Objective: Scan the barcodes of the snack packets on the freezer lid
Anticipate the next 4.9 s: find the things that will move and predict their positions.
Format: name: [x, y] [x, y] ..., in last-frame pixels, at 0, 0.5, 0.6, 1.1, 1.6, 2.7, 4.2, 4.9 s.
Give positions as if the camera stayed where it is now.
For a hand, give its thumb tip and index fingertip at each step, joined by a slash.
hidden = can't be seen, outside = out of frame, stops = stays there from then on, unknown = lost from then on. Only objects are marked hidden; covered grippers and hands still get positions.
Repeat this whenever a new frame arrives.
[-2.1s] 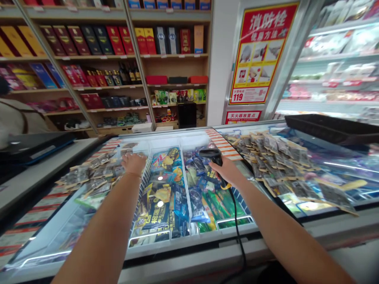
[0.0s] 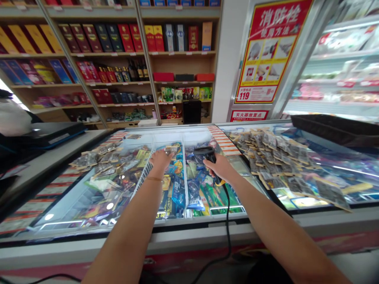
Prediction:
black and yellow barcode scanner: [210, 157] [209, 156] [208, 157] [207, 158] [211, 154] [333, 143] [220, 155] [224, 154]
tan-edged clear snack packet: [168, 151] [171, 145] [172, 143] [174, 144] [174, 145] [269, 134] hidden hidden
tan-edged clear snack packet: hidden hidden hidden hidden hidden hidden [137, 154] [158, 148]
left hand: [173, 155]/[165, 154] [172, 149]/[168, 145] [174, 150]/[170, 145] [175, 151]/[171, 146] [174, 151]/[170, 148] [275, 129]/[272, 127] [145, 158]/[134, 156] [156, 163]/[147, 157]
right hand: [203, 162]/[208, 162] [201, 161]/[206, 163] [200, 163]/[204, 164] [201, 164]/[204, 166] [205, 159]/[208, 161] [312, 143]/[321, 147] [211, 160]/[217, 161] [216, 158]/[220, 160]

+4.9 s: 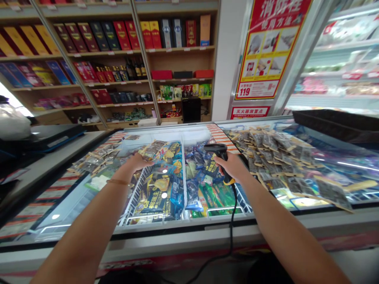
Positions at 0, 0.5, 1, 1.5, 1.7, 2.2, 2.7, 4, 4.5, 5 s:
black and yellow barcode scanner: [221, 154] [224, 153] [224, 151] [221, 154] [222, 153] [221, 154] [221, 154] [222, 152] [312, 144] [321, 141]
tan-edged clear snack packet: [155, 148] [165, 149] [162, 146] [179, 153] [185, 156] [194, 162] [182, 144] hidden [234, 125] [264, 127]
left hand: [154, 163]/[144, 157] [175, 154]/[178, 149] [169, 150]/[170, 143] [180, 152]/[174, 151] [183, 150]/[177, 149] [190, 167]/[193, 155] [180, 146]/[180, 148] unknown
right hand: [213, 158]/[218, 160] [214, 156]/[219, 158] [216, 155]/[219, 157] [214, 157]/[218, 159] [214, 157]/[218, 159] [214, 159]/[218, 160] [213, 157]/[218, 160] [214, 157]/[219, 159] [293, 144]/[301, 149] [301, 142]/[308, 145]

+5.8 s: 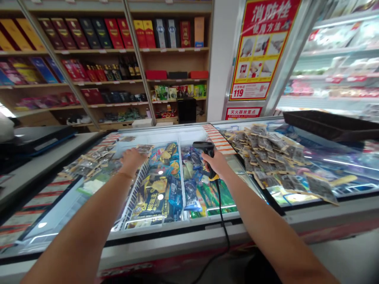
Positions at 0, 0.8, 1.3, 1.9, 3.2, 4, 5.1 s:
black and yellow barcode scanner: [208, 151] [209, 156] [205, 159] [208, 158] [315, 142] [212, 153] [211, 158]
tan-edged clear snack packet: [141, 151] [175, 145] [177, 147] [178, 147] [266, 133] hidden hidden
tan-edged clear snack packet: hidden [142, 149] [142, 149] [142, 149] [142, 149] [145, 149] [174, 151]
left hand: [147, 154]/[136, 151] [178, 150]/[173, 147] [177, 150]/[178, 149] [178, 150]/[179, 150] [264, 136]/[266, 132] [153, 148]/[148, 148] [174, 157]/[171, 150]
right hand: [200, 154]/[205, 155] [201, 161]/[207, 162] [199, 166]/[204, 167] [202, 163]/[206, 163] [296, 142]/[302, 145] [202, 158]/[209, 158] [203, 163]/[210, 164]

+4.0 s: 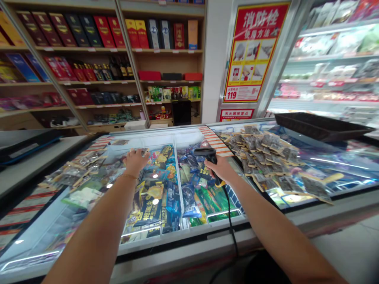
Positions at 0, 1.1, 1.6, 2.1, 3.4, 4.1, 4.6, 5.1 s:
black and yellow barcode scanner: [211, 157] [211, 162] [211, 162] [208, 164] [245, 146] [270, 143] [214, 145] [207, 155]
tan-edged clear snack packet: [140, 153] [171, 155] [166, 148] [170, 152] [200, 149] [227, 146] hidden hidden
left hand: [149, 153]/[143, 152] [171, 161]/[167, 155] [169, 152]/[165, 149] [175, 158]/[165, 152] [203, 151]/[195, 146] [223, 144]/[220, 141] [158, 154]/[153, 151] [116, 161]/[103, 164]
right hand: [201, 163]/[208, 163] [202, 168]/[209, 169] [202, 168]/[208, 169] [202, 171]/[207, 172] [235, 149]/[240, 152] [258, 145]/[263, 147] [204, 147]/[209, 150] [196, 159]/[204, 160]

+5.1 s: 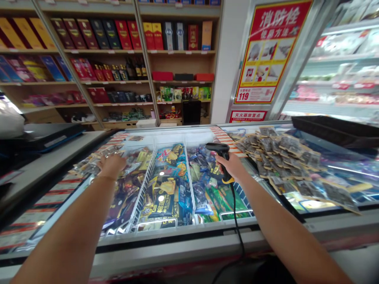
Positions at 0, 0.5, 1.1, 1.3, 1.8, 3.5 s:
black and yellow barcode scanner: [223, 153] [226, 152] [224, 155] [220, 157] [215, 159] [294, 145]
tan-edged clear snack packet: [113, 153] [169, 156] [187, 155] [190, 154] [183, 146] [243, 144]
left hand: [133, 155]/[121, 157] [178, 161]/[174, 163] [192, 157]/[183, 156] [192, 160]/[186, 157] [183, 152]/[181, 149] [241, 141]/[238, 141]
right hand: [212, 156]/[219, 158] [216, 155]/[221, 157] [215, 158]/[219, 159] [212, 161]/[217, 163] [208, 165]/[213, 167] [278, 147]/[282, 150]

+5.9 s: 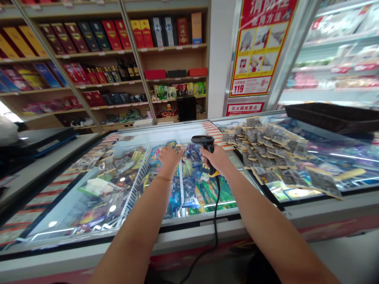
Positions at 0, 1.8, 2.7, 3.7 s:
black and yellow barcode scanner: [207, 146] [226, 139] [239, 134] [202, 151]
right hand: [200, 150]/[204, 152] [217, 144]/[223, 146] [227, 139]/[233, 142] [195, 155]/[198, 154]

